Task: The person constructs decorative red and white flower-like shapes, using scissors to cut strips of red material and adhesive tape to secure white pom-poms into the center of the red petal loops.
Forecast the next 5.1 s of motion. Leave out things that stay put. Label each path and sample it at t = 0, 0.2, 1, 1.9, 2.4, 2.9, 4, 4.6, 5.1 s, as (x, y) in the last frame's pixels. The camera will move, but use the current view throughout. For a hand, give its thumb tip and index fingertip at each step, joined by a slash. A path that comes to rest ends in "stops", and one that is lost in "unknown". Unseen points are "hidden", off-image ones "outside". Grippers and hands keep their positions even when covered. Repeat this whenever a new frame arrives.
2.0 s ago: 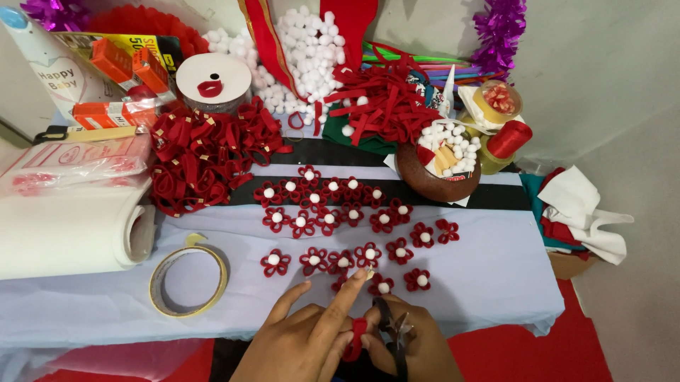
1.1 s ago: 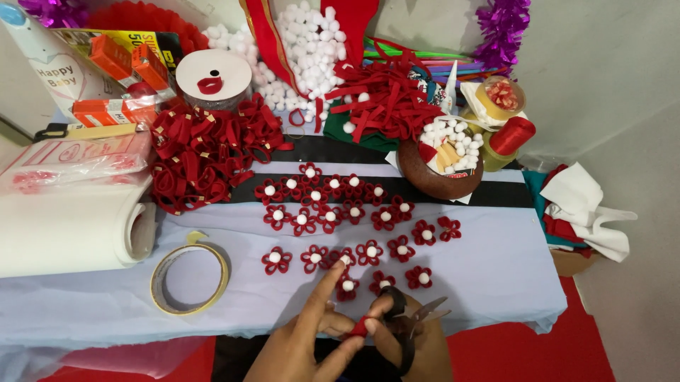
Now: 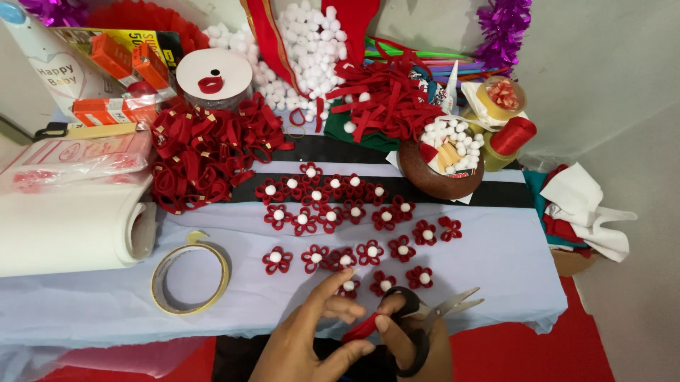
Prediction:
black-handled scissors: (422, 320) (422, 322) (385, 348) (372, 377) (530, 277) (516, 277) stops
red fabric strip (petal loop): (361, 329) (366, 324) (347, 297) (348, 295) (343, 309) (329, 326) (334, 350) (353, 341) (353, 360)
short red fabric strip: hidden hidden hidden hidden hidden hidden (327, 353) (280, 308) (281, 308)
small piece of yellowish tape: (352, 270) (356, 279) (325, 271) (323, 275) (325, 283) (310, 300) (313, 319) (331, 329) (351, 341)
left hand: (369, 346)/(350, 269) (362, 331)/(354, 274) (344, 309)/(329, 272) (346, 304)/(326, 277) (340, 319)/(325, 283) (330, 341)/(309, 301) (320, 344)/(312, 317) (285, 314)/(268, 284) (342, 357)/(351, 338)
right hand: (375, 316)/(383, 320) (379, 319)/(383, 319) (369, 369)/(411, 345) (390, 372)/(400, 365) (515, 288)/(533, 294) (472, 301)/(470, 288) (349, 347)/(345, 351) (374, 338)/(374, 341) (370, 336)/(370, 342)

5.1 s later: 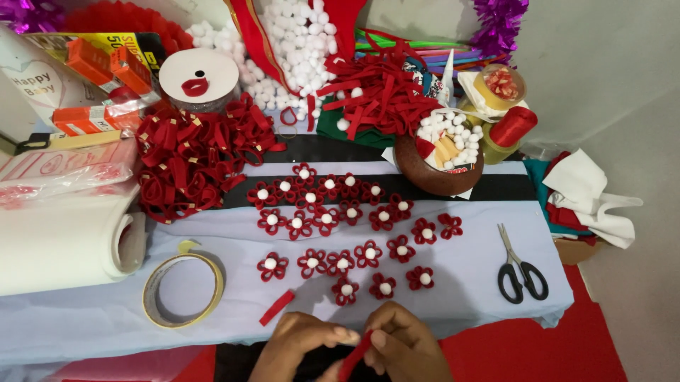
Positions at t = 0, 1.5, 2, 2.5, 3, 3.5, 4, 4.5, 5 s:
red fabric strip (petal loop): (355, 355) (366, 335) (367, 347) (363, 337) (366, 343) (358, 337) (359, 343) stops
small piece of yellowish tape: (352, 336) (349, 305) (361, 316) (391, 297) (400, 303) (379, 339) (377, 353) (374, 345) (374, 335)
left hand: (343, 353)/(352, 334) (360, 341)/(347, 304) (370, 354)/(357, 313) (363, 343)/(346, 297) (366, 348)/(356, 320) (359, 341)/(355, 334) (363, 350)/(357, 341) (369, 357)/(364, 348) (366, 353)/(362, 345)
right hand: (372, 330)/(372, 336) (369, 339)/(368, 335) (372, 324)/(370, 305) (397, 328)/(398, 301) (376, 345)/(408, 303) (388, 341)/(386, 335) (380, 351)/(383, 345) (374, 347)/(378, 337) (372, 342)/(380, 344)

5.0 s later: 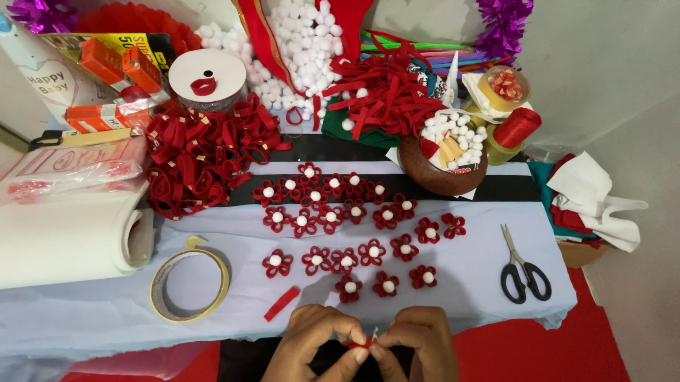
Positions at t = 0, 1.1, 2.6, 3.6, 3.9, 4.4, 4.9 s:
red fabric strip (petal loop): (360, 344) (370, 354) (389, 338) (448, 303) (454, 311) (430, 259) hidden
left hand: (366, 352)/(362, 344) (366, 354)/(362, 351) (366, 369)/(366, 315) (413, 322)/(415, 312) (444, 312)/(453, 306) (428, 254)/(420, 255) (407, 239)/(418, 244)
right hand: (372, 341)/(380, 343) (374, 357)/(371, 344) (404, 342)/(405, 337) (461, 310)/(461, 303) (458, 314)/(457, 312) (459, 282)/(461, 275) (453, 264)/(450, 264)

